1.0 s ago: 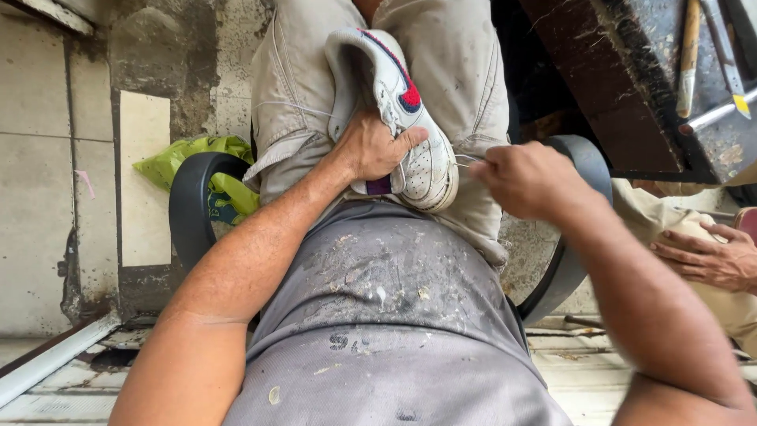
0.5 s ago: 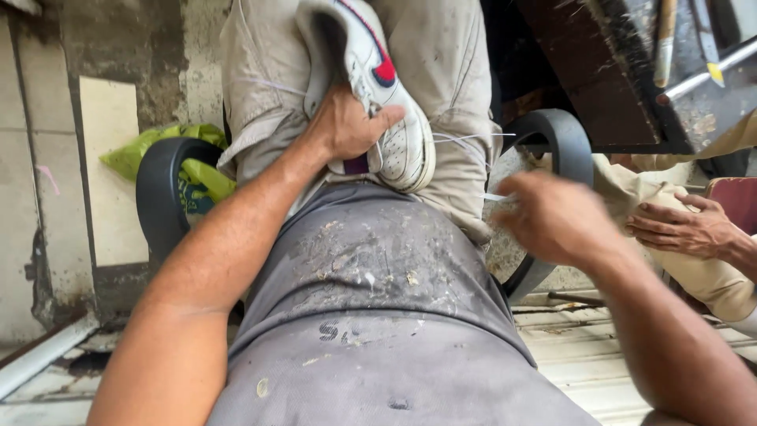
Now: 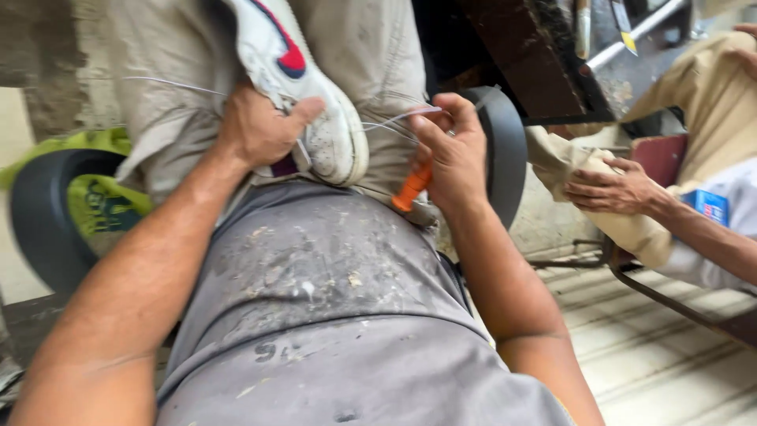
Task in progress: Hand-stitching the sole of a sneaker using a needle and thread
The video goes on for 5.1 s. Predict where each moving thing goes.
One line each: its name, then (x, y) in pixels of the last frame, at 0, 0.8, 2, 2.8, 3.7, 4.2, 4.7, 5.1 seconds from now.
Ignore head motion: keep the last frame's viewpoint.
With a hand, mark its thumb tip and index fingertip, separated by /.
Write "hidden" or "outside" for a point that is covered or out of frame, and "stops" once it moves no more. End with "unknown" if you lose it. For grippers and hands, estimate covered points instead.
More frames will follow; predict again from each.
orange-handled stitching awl: (416, 180) (408, 173) (410, 168) hidden (660, 246) (587, 239) (504, 231) (430, 223)
white stitching thread: (390, 122) (387, 125) (386, 127) (410, 185) (451, 148) (131, 96) (126, 89) (390, 127)
left hand: (319, 103)/(303, 89) (324, 101)/(303, 75) (329, 91)/(320, 90) (333, 107)/(337, 95) (44, 72)/(29, 107) outside outside (305, 125)/(309, 92)
right hand: (416, 122)/(438, 106) (402, 128)/(426, 101) (421, 133)/(433, 113) (464, 250)/(479, 265) (645, 167)/(606, 178) (340, 170)/(384, 148) (350, 175)/(379, 130) (370, 179)/(358, 164)

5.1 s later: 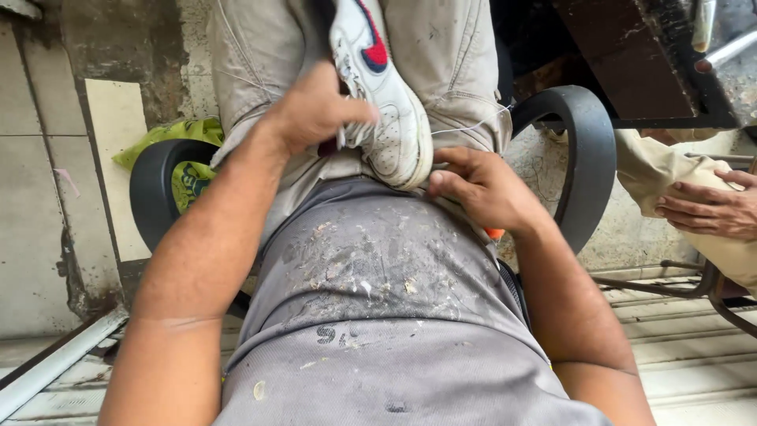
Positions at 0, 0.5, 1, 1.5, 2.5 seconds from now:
orange-handled stitching awl: (491, 230) (481, 217) (472, 206) (511, 208) (503, 174)
left hand: (372, 122)/(378, 89) (407, 151)/(383, 148) (430, 173)/(381, 116) (419, 162)/(379, 110) (411, 164)/(381, 112)
right hand: (431, 179)/(420, 163) (413, 160)/(412, 159) (409, 154)/(414, 160) (494, 229)/(504, 188) (502, 196)/(477, 166)

